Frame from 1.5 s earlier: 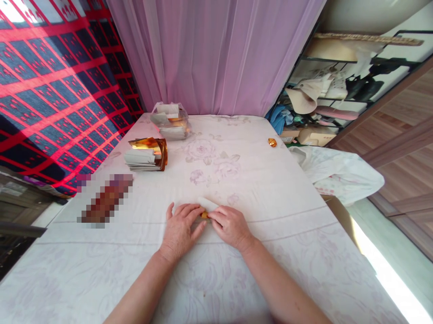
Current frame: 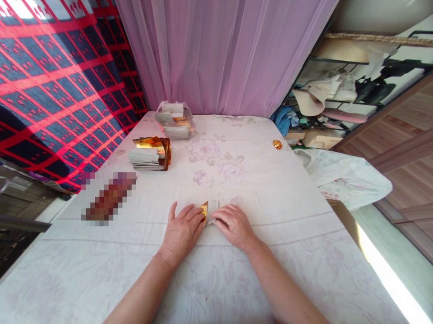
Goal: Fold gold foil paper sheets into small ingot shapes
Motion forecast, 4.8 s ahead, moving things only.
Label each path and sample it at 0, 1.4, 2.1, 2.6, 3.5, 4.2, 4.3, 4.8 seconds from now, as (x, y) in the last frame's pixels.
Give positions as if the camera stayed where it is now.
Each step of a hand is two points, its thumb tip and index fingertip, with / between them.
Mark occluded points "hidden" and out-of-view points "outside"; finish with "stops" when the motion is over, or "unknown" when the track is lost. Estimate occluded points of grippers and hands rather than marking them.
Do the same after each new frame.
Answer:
right hand: (215, 219)/(211, 220) (211, 215)/(212, 217) (210, 214)/(212, 217) (210, 214)/(212, 217) (212, 213)/(216, 211) (214, 212)/(216, 208) (216, 211)/(216, 206) (219, 210)/(215, 202)

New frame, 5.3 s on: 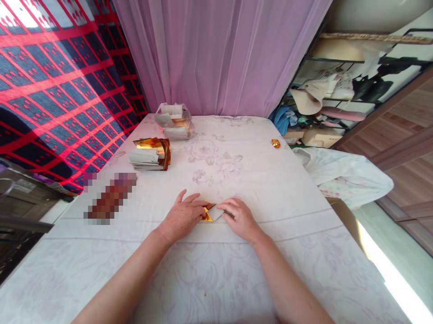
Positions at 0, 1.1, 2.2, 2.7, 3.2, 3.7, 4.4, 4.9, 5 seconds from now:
left hand: (199, 214)/(202, 220) (206, 227)/(209, 221) (204, 229)/(214, 221) (205, 230)/(213, 222) (205, 230)/(213, 222) (206, 229)/(214, 221) (205, 230)/(211, 225) (202, 229)/(206, 228) (202, 229)/(206, 228)
right hand: (226, 211)/(215, 208) (215, 215)/(214, 215) (217, 212)/(216, 214) (220, 214)/(217, 214) (218, 214)/(217, 213) (217, 215)/(217, 213) (223, 212)/(218, 213) stops

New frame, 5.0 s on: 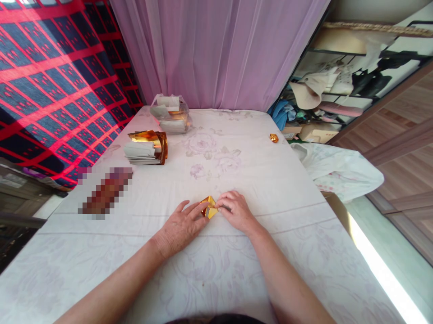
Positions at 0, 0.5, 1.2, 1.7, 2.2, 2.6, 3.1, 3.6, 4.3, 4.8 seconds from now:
left hand: (200, 223)/(203, 222) (200, 215)/(208, 210) (208, 215)/(209, 211) (206, 210)/(208, 207) (202, 207)/(201, 207) (202, 204)/(201, 206) (202, 208)/(201, 208) (202, 205)/(198, 210) stops
right hand: (220, 207)/(215, 208) (217, 215)/(213, 211) (218, 214)/(212, 210) (215, 211)/(211, 208) (217, 206)/(213, 208) (217, 203)/(217, 206) (216, 208)/(216, 208) (216, 203)/(218, 206) stops

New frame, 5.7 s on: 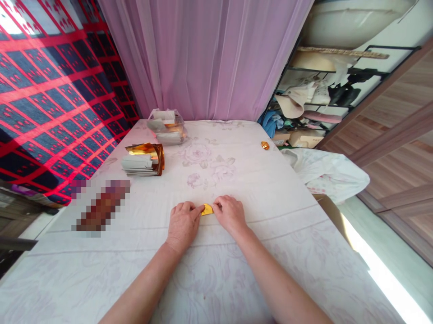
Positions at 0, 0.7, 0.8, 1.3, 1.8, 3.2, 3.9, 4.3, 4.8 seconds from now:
right hand: (214, 204)/(215, 207) (209, 202)/(213, 205) (211, 204)/(213, 206) (214, 204)/(214, 204) (209, 203)/(207, 204) (206, 207)/(206, 206) (215, 213)/(211, 211) stops

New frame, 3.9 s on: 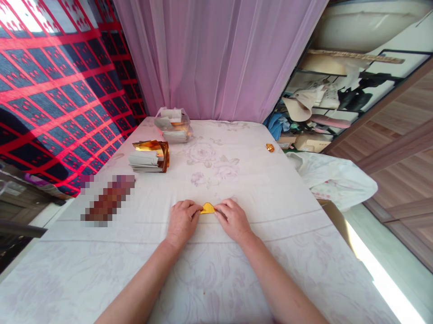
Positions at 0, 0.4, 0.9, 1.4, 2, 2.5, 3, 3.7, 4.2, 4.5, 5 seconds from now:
gold foil paper sheet: (208, 209) (207, 207) (208, 207) (212, 198) (209, 190) (207, 190) (206, 192) (207, 195) stops
left hand: (198, 210)/(203, 209) (200, 212)/(202, 208) (201, 208)/(202, 208) (206, 201)/(205, 202) (200, 192)/(200, 193) (201, 192)/(200, 194) (199, 192)/(199, 196) (199, 194)/(200, 200) stops
right hand: (217, 211)/(213, 210) (215, 211)/(213, 210) (216, 208)/(214, 209) (218, 201)/(216, 199) (216, 192)/(213, 191) (216, 193)/(213, 191) (214, 193)/(210, 194) (214, 194)/(213, 201) (215, 195)/(212, 201) (215, 194)/(211, 198) (213, 197)/(212, 203)

